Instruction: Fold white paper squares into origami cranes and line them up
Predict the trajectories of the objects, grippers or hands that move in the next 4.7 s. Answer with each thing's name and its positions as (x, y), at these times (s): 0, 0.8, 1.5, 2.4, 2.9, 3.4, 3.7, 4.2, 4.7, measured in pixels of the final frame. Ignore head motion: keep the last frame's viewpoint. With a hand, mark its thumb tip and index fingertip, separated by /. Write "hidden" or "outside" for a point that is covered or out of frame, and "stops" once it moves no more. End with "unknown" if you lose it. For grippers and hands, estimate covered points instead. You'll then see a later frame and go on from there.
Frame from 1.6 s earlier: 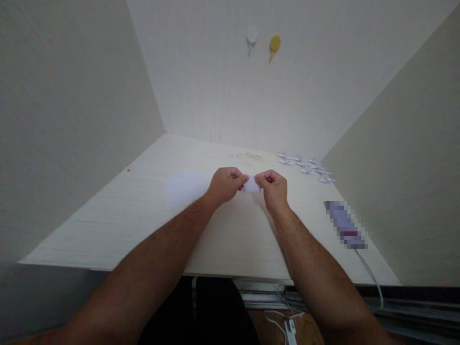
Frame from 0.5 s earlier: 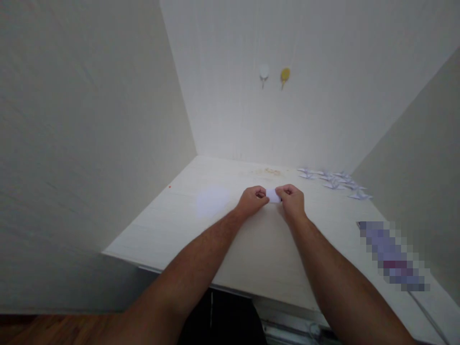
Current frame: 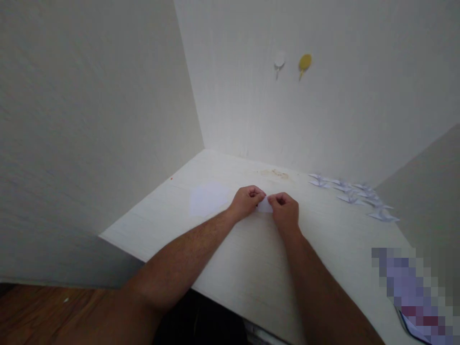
small folded white paper: (264, 205) (266, 201) (263, 206) (260, 201) (262, 202) (262, 212) (261, 212) (257, 211) (253, 209)
left hand: (265, 195)/(263, 198) (264, 203)/(260, 204) (259, 198)/(259, 202) (261, 193)/(264, 196) (264, 199)/(267, 201) (262, 205)/(263, 205) (260, 203)/(260, 207) (257, 202)/(256, 205) (257, 201)/(254, 201)
right hand: (269, 196)/(269, 200) (273, 193)/(273, 196) (268, 198)/(270, 201) (259, 205)/(263, 203) (266, 202)/(266, 202) (269, 200)/(268, 203) (267, 202)/(269, 206) (266, 205)/(262, 199) (265, 210)/(260, 206)

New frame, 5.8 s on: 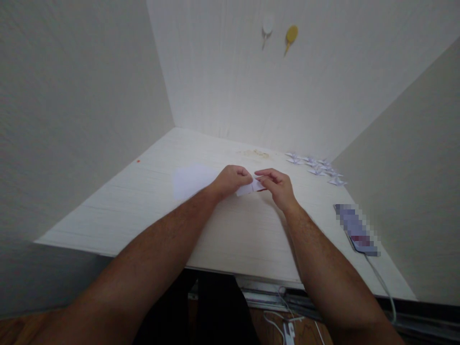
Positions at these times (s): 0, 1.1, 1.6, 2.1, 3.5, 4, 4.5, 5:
small folded white paper: (250, 187) (249, 184) (250, 182) (260, 175) (250, 183) stops
left hand: (253, 180)/(250, 182) (250, 177)/(247, 179) (254, 176)/(254, 173) (255, 177)/(252, 177) (247, 177)/(245, 181) (248, 176)/(247, 178) (250, 177)/(247, 180) (251, 180)/(249, 182)
right hand: (259, 181)/(255, 178) (257, 178)/(259, 182) (257, 181)/(258, 185) (262, 172)/(260, 179) (257, 183)/(253, 179) stops

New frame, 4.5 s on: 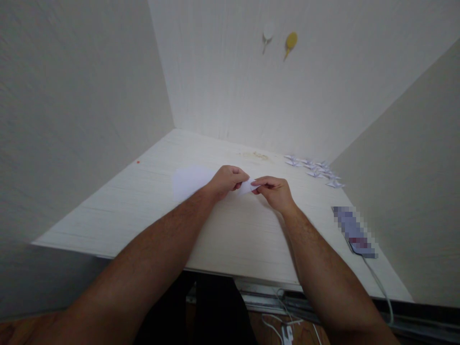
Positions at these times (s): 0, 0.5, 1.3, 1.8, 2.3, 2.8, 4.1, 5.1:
small folded white paper: (247, 187) (249, 187) (247, 185) (249, 189) (247, 185) (251, 181) (253, 178) (259, 184)
left hand: (249, 179)/(246, 182) (250, 182)/(248, 184) (247, 179)/(244, 180) (250, 182)/(250, 184) (247, 178)/(245, 182) (251, 180)/(249, 177) (256, 177)/(254, 176) (258, 178)/(253, 181)
right hand: (257, 187)/(252, 184) (255, 185)/(252, 181) (260, 185)/(262, 189) (255, 186)/(258, 190) (253, 183)/(260, 190) (251, 183)/(254, 180) stops

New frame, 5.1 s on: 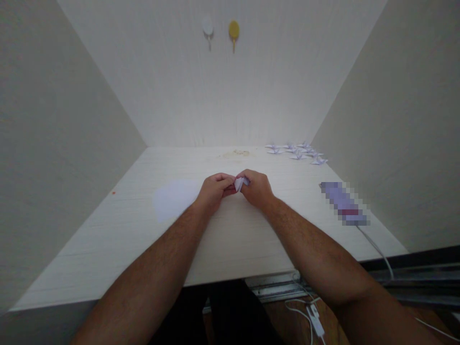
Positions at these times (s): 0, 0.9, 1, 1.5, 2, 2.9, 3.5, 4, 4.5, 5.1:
small folded white paper: (241, 183) (236, 187) (235, 187) (230, 177) (235, 177) (233, 180) (236, 179) (238, 176) (234, 178) (238, 187)
left hand: (237, 178)/(234, 181) (236, 181)/(233, 181) (235, 181)/(232, 180) (228, 173)/(222, 170) (235, 179)/(229, 174) (235, 179)/(232, 181) (234, 176)/(231, 181) (237, 179)/(235, 183) (232, 176)/(230, 181) (238, 184)/(234, 190)
right hand: (239, 182)/(236, 180) (243, 183)/(234, 180) (243, 182)/(235, 180) (234, 180)/(237, 177) (237, 176)/(240, 174) (236, 177)/(240, 180) (238, 178)/(242, 181) (242, 173)/(246, 177) (233, 186)/(240, 190) (240, 177)/(241, 180)

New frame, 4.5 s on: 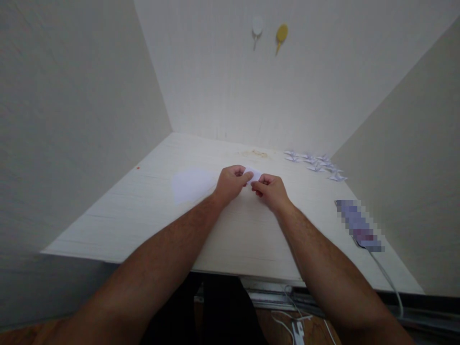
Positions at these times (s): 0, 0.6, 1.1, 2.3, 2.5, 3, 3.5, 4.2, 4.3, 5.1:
small folded white paper: (253, 176) (255, 186) (254, 184) (252, 177) (252, 179) (249, 184) (251, 184) stops
left hand: (253, 173)/(248, 178) (257, 183)/(251, 188) (254, 176)/(250, 185) (251, 180)/(249, 175) (249, 179)/(249, 179) (251, 183)/(253, 181) (250, 193)/(260, 177) (251, 193)/(258, 174) (251, 194)/(258, 174) (251, 195)/(258, 177)
right hand: (251, 184)/(256, 189) (259, 177)/(260, 180) (260, 176)/(260, 179) (257, 177)/(258, 170) (257, 179)/(256, 177) (256, 188)/(253, 187) (257, 190)/(259, 187) (260, 184)/(263, 184) stops

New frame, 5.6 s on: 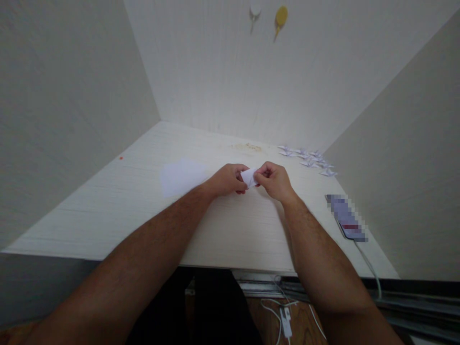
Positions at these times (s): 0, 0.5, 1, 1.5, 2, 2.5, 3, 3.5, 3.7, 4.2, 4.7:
small folded white paper: (249, 177) (249, 177) (250, 177) (249, 177) (250, 177) (249, 177) (247, 174) (249, 171) (249, 170) (249, 167) (248, 172)
left hand: (247, 189)/(253, 179) (248, 189)/(253, 178) (249, 189)/(250, 183) (251, 186)/(247, 186) (249, 183)/(247, 184) (250, 180)/(251, 174) (250, 177)/(250, 171) (249, 174)/(249, 165) (248, 172)/(249, 163) (248, 169)/(248, 163) (245, 174)/(247, 165)
right hand: (254, 176)/(258, 176) (255, 175)/(259, 175) (256, 175)/(262, 172) (256, 175)/(260, 171) (254, 175)/(261, 170) (251, 177)/(259, 171) (251, 174)/(258, 170) (248, 177)/(255, 168) (246, 179)/(252, 169) (245, 177)/(247, 179) (253, 171)/(255, 173)

